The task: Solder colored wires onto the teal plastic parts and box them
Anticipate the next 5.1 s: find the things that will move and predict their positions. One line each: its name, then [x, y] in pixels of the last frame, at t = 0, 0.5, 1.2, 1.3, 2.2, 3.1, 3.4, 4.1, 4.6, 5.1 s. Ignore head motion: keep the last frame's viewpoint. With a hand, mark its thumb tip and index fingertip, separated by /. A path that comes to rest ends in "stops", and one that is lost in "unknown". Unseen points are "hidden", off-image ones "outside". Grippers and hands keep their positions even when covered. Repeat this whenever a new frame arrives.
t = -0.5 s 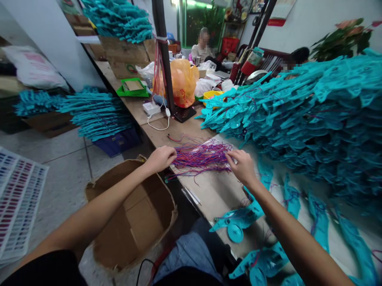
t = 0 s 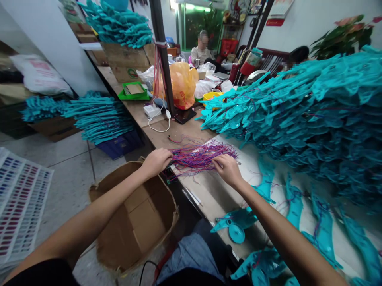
red and blue wire lead: [192, 159] [191, 152] [213, 134] [220, 137] [222, 134] [228, 124] [233, 109] [222, 114] [237, 118] [284, 146]
left hand: [172, 158]/[172, 159] [185, 154]/[187, 154] [196, 123]/[198, 125] [201, 130]/[203, 132] [217, 146]/[216, 148] [234, 71]/[235, 79] [243, 63]/[242, 69] [201, 92]/[202, 94] [230, 74]/[224, 76] [241, 87]/[247, 88]
right hand: [213, 161]/[211, 162] [195, 153]/[191, 154] [238, 141]/[231, 144] [247, 138]/[238, 141] unknown

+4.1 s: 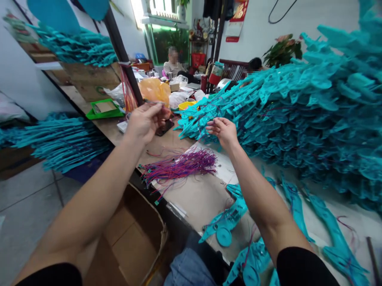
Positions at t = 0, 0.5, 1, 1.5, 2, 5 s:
red and blue wire lead: [190, 119] [201, 122] [230, 140] [299, 236] [372, 211] [223, 207]
left hand: [163, 102]/[165, 104] [182, 85]/[178, 87] [186, 98]/[189, 98] [253, 200]/[248, 196] [315, 183]/[304, 176] [222, 225]/[221, 207]
right hand: [207, 122]/[209, 125] [219, 131]/[220, 130] [277, 178]/[273, 177] outside outside outside

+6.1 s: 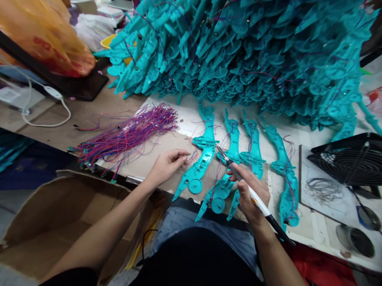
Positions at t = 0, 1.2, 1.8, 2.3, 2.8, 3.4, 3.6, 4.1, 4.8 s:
soldering iron with white handle: [251, 193] [359, 269] outside outside [298, 226] [242, 202] [243, 202] [246, 202] [255, 206]
red and blue wire lead: [192, 158] hidden [206, 144] [206, 144] [196, 158] [197, 162] stops
left hand: [187, 157]/[189, 156] [204, 169]/[211, 168] [201, 177]/[213, 176] [203, 174]/[202, 173] [200, 162]/[199, 163] [196, 165]/[197, 166] stops
right hand: [239, 182]/[233, 164] [341, 229]/[328, 221] [380, 259]/[365, 252] outside/[372, 253] [261, 194]/[258, 189] [222, 181]/[219, 178] [221, 181]/[218, 177] [224, 180]/[221, 178] [231, 182]/[228, 178]

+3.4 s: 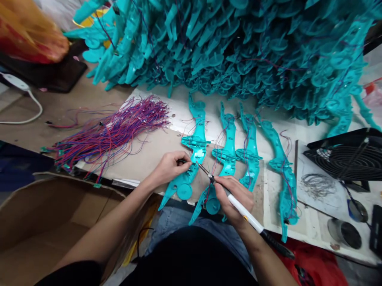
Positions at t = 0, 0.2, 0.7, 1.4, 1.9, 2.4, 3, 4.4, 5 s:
soldering iron with white handle: [239, 207] [239, 206] [243, 207] [253, 212] [250, 212] [244, 207] [243, 205] [252, 209] [271, 214]
red and blue wire lead: [190, 160] [190, 161] [190, 161] [190, 161] [190, 161] [189, 161] [190, 161] [190, 161] [174, 165]
left hand: [189, 164]/[190, 165] [189, 164]/[190, 165] [190, 164]/[190, 166] [190, 165]/[190, 166] [190, 164]/[190, 166] [190, 164]/[191, 166] [190, 164]/[191, 166] [190, 165]/[191, 166] [172, 157]/[174, 156]
right hand: [216, 183]/[213, 180] [216, 183]/[212, 179] [219, 182]/[216, 179] [227, 184]/[223, 180] [223, 184]/[219, 182] [220, 181]/[216, 179] [218, 181]/[215, 179] [226, 181]/[222, 179] [245, 184]/[243, 178]

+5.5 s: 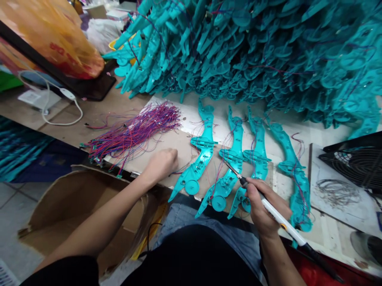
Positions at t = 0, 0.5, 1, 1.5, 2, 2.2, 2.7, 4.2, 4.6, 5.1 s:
soldering iron with white handle: [275, 212] [271, 214] [267, 210] [254, 201] [217, 170] [215, 169] [208, 163] [213, 170] [225, 184] [233, 201]
teal plastic bow-shaped part: [205, 147] [205, 147] [205, 147] [205, 147] [196, 145] [196, 145] [195, 146] [202, 143] stops
red and blue wire lead: [181, 168] [182, 163] [182, 157] [181, 154] [184, 153] [185, 152] [181, 153] [193, 154] [191, 157] [192, 158]
left hand: [175, 158]/[176, 159] [173, 163]/[172, 165] [177, 161]/[177, 153] [175, 156]/[178, 154] [181, 155]/[180, 155] [180, 156]/[182, 151] [177, 158]/[180, 154] [194, 157]/[196, 154] [191, 162]/[192, 164] [191, 164]/[192, 166]
right hand: [248, 184]/[247, 178] [244, 184]/[243, 177] [240, 182]/[239, 176] [231, 176]/[228, 164] [204, 156]/[201, 148] [203, 155]/[200, 147] [199, 154]/[195, 143] [200, 157]/[198, 149] [206, 168]/[204, 154] [212, 181]/[206, 178]

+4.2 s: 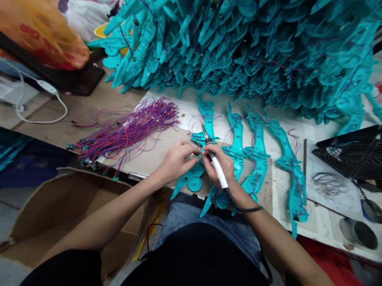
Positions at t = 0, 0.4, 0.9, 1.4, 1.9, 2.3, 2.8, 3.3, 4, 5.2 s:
soldering iron with white handle: [218, 169] [234, 184] [243, 201] [243, 202] [252, 204] [283, 213] [308, 231] [310, 238] [300, 239] [310, 240]
red and blue wire lead: [196, 153] [193, 155] [194, 156] [194, 156] [194, 156] [193, 156] [194, 157] [186, 163] stops
left hand: [198, 156]/[200, 153] [194, 162]/[195, 163] [194, 164]/[195, 165] [194, 163]/[195, 166] [193, 163]/[194, 166] [194, 164]/[195, 167] [202, 165]/[200, 161] [222, 168]/[219, 169] [232, 179]/[231, 182] [232, 180]/[230, 180]
right hand: [204, 156]/[202, 148] [214, 168]/[210, 153] [219, 181]/[213, 178] [217, 181]/[212, 178] [227, 180]/[221, 177] [254, 183]/[250, 176] [274, 195]/[274, 189] [276, 204]/[276, 198] [270, 207]/[267, 204] [276, 208]/[279, 204]

